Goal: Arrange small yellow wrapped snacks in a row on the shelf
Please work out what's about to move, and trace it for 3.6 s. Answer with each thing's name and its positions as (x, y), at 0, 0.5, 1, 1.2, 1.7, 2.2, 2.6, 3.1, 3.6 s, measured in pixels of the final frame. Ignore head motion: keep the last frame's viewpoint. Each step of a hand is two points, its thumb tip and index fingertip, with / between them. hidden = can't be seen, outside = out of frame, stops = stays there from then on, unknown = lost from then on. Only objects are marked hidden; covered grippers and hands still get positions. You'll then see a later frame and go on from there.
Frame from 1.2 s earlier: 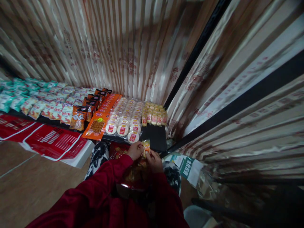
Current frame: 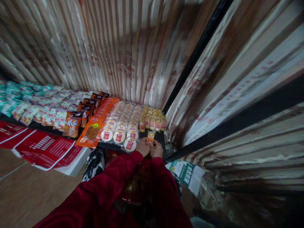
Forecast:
small yellow wrapped snack: (151, 137) (150, 132) (151, 127) (152, 126) stops
left hand: (148, 144)/(150, 141) (146, 139)/(146, 131) (144, 135)/(143, 127) (144, 135)/(143, 128) (143, 134)/(143, 128) (144, 135)/(144, 128) (144, 135)/(145, 128) (144, 136)/(146, 129) (147, 148)/(148, 141)
right hand: (150, 142)/(151, 140) (151, 135)/(151, 134) (150, 131)/(151, 130) (149, 130)/(151, 129) (148, 129)/(150, 131) (147, 129)/(148, 131) (148, 130)/(149, 130) (148, 131)/(150, 131) (149, 140)/(149, 139)

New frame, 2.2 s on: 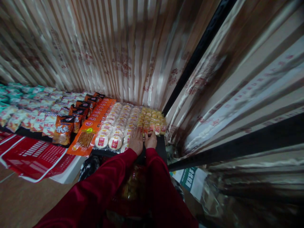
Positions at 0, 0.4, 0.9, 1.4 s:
left hand: (142, 140)/(142, 132) (142, 140)/(143, 132) (142, 141)/(144, 133) (145, 156)/(146, 147)
right hand: (146, 133)/(147, 134) (146, 134)/(148, 134) (147, 135)/(148, 135) (148, 146)/(147, 144)

